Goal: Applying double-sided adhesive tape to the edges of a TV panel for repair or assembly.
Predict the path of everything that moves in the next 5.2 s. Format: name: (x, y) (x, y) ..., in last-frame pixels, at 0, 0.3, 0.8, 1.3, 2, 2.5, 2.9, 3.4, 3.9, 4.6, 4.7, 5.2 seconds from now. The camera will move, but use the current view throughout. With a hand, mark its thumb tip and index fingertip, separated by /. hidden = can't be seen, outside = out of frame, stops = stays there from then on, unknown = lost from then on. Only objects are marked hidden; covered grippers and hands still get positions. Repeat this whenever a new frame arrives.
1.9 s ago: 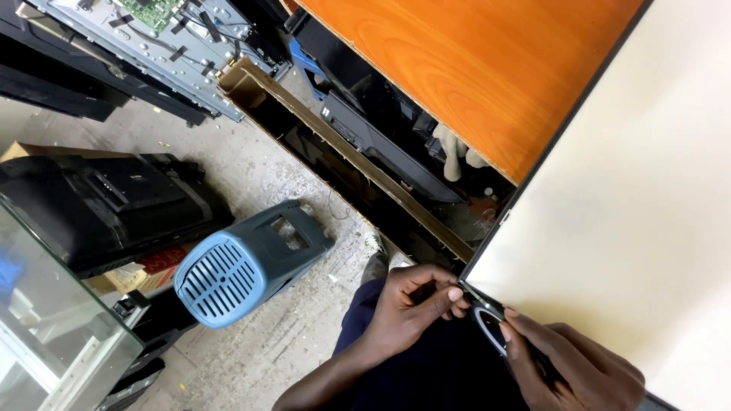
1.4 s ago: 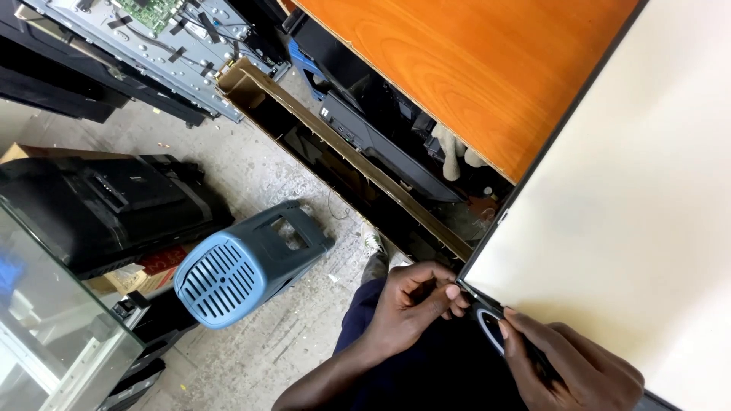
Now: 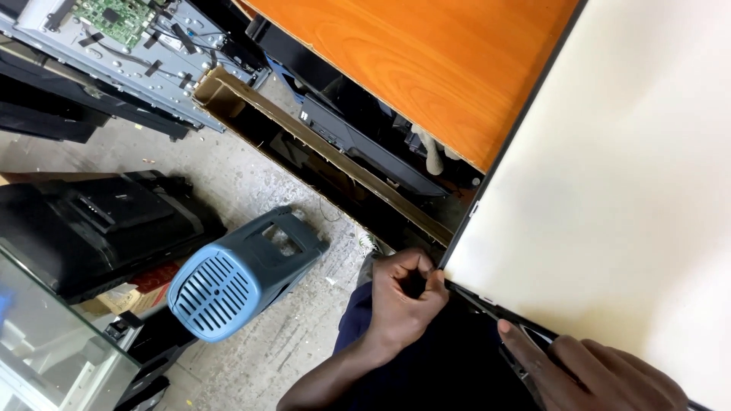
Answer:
roll of black double-sided tape: (533, 365) (541, 371) (546, 370) (545, 372) (552, 391) hidden hidden hidden hidden hidden hidden hidden
left hand: (442, 275)/(422, 297) (443, 272)/(425, 295) (443, 272)/(425, 293) (444, 268)/(426, 293) (475, 302)/(481, 298) (448, 280)/(461, 283) (459, 260)/(469, 265) (464, 253)/(469, 260) stops
right hand: (574, 360)/(507, 317) (575, 354)/(519, 317) (564, 352)/(518, 314) (560, 353)/(518, 312) (542, 362)/(517, 313) outside/(617, 358) outside/(666, 392) outside/(660, 374) outside/(654, 369) outside/(665, 376) outside/(663, 373) outside/(658, 372)

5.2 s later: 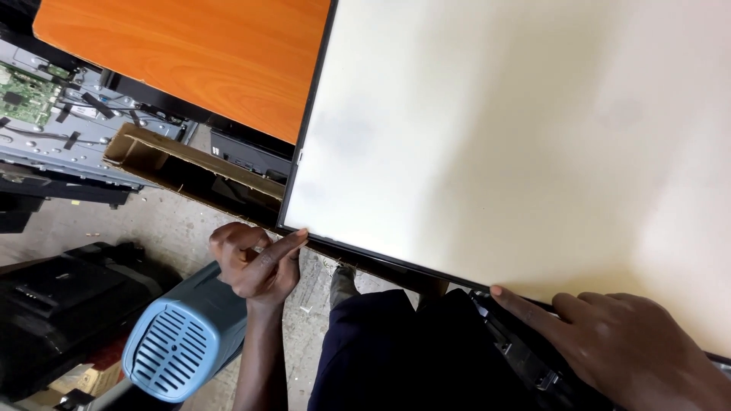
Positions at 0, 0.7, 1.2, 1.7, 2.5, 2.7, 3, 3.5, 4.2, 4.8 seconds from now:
left hand: (296, 230)/(299, 233) (412, 284)/(427, 273) (401, 268)/(412, 264) (358, 237)/(356, 242) (369, 236)/(362, 246) (368, 237)/(365, 244) (381, 252)/(385, 250) (503, 323)/(495, 329) (471, 319)/(472, 341) (495, 305)/(490, 314)
right hand: (540, 376)/(503, 292) (535, 340)/(499, 289) (521, 327)/(493, 293) (589, 385)/(538, 328) (623, 386)/(536, 328) (621, 390)/(536, 327) (616, 385)/(538, 328) (603, 380)/(536, 330) outside/(534, 327) (589, 377)/(528, 328)

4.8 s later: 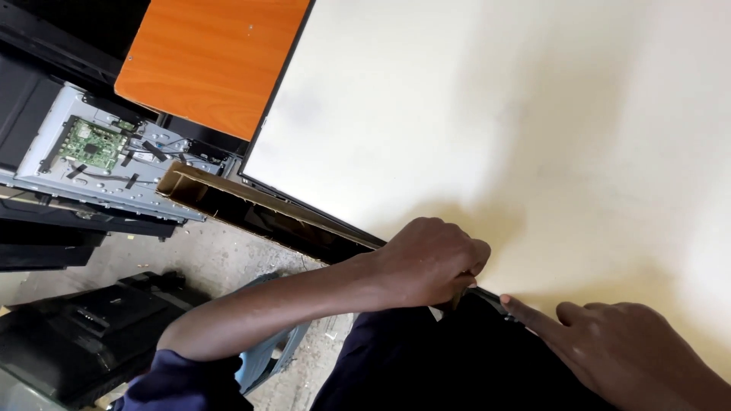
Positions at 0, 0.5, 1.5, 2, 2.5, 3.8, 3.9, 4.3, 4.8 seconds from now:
left hand: (465, 272)/(460, 278) (419, 254)/(413, 252) (352, 229)/(340, 229) (356, 231)/(355, 238) (359, 234)/(360, 235) (390, 240)/(387, 245) (400, 244)/(402, 252) (431, 259)/(431, 263) (428, 259)/(426, 258)
right hand: (571, 347)/(508, 301) (572, 345)/(513, 301) (538, 329)/(500, 292) (587, 353)/(515, 306) (622, 354)/(525, 303) (608, 360)/(525, 299) (612, 362)/(527, 301) (618, 366)/(529, 305) (622, 367)/(525, 303)

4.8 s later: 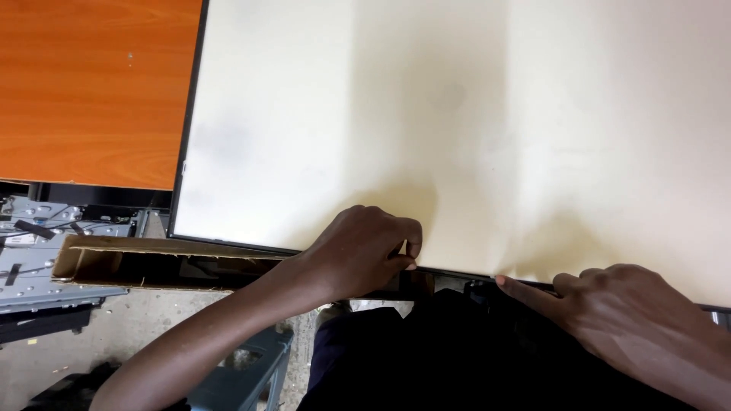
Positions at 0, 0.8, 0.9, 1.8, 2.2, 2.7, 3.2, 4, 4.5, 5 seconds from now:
white TV panel with black frame: (497, 108) (497, 108) (497, 108) (492, 109) (502, 108) (485, 132) (479, 136) (515, 141) (531, 142) (531, 142)
left hand: (409, 262)/(408, 261) (417, 259)/(417, 261) (423, 258)/(428, 264) (443, 278)/(460, 299) (400, 252)/(426, 279) (327, 236)/(350, 265) (322, 227)/(339, 261) (319, 229)/(330, 266) (319, 228)/(329, 266) (318, 227)/(333, 261)
right hand: (606, 305)/(508, 274) (579, 305)/(501, 272) (568, 306)/(501, 274) (557, 296)/(490, 269) (505, 292)/(473, 288) (529, 351)/(480, 311) outside/(563, 369) outside/(568, 368) stops

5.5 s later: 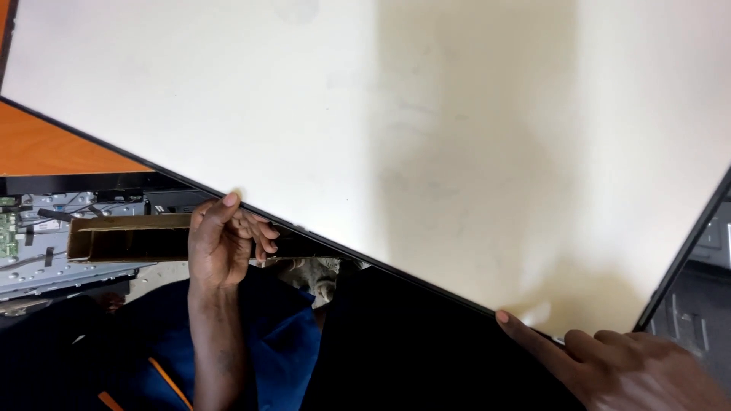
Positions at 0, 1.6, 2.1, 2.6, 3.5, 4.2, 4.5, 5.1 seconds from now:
white TV panel with black frame: (400, 72) (400, 72) (400, 72) (400, 72) (400, 72) (400, 72) (400, 72) (410, 57)
left hand: (236, 197)/(263, 229) (273, 218)/(272, 215) (277, 227)/(275, 231) (312, 233)/(302, 235) (394, 254)/(391, 280) (460, 293)/(472, 303) (536, 371)/(515, 338) (459, 287)/(477, 322)

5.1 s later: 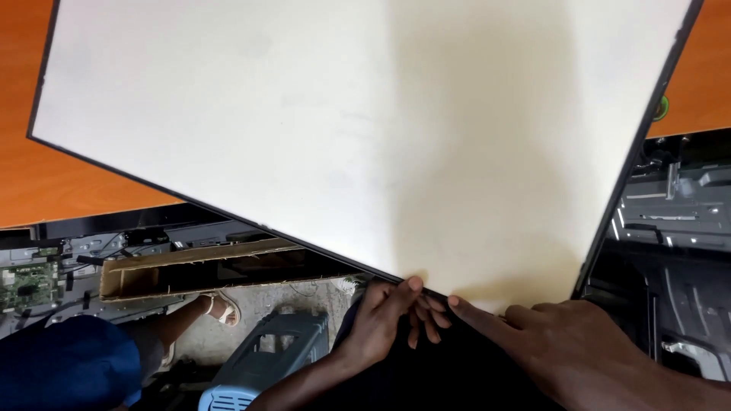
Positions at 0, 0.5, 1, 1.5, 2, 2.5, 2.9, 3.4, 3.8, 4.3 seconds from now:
white TV panel with black frame: (354, 86) (322, 71) (332, 77) stops
left hand: (420, 278)/(444, 311) (370, 248)/(395, 278) (372, 246)/(398, 275) (371, 245)/(397, 274) (371, 244)/(398, 275) (371, 244)/(398, 274) (373, 244)/(399, 273) (397, 259)/(389, 256) (409, 254)/(397, 261) (420, 271)/(439, 279)
right hand: (506, 373)/(456, 302) outside/(494, 307) outside/(496, 307) outside/(497, 307) outside/(501, 309) outside/(500, 309) outside/(499, 305) outside/(496, 300) outside/(490, 297) (544, 350)/(488, 297)

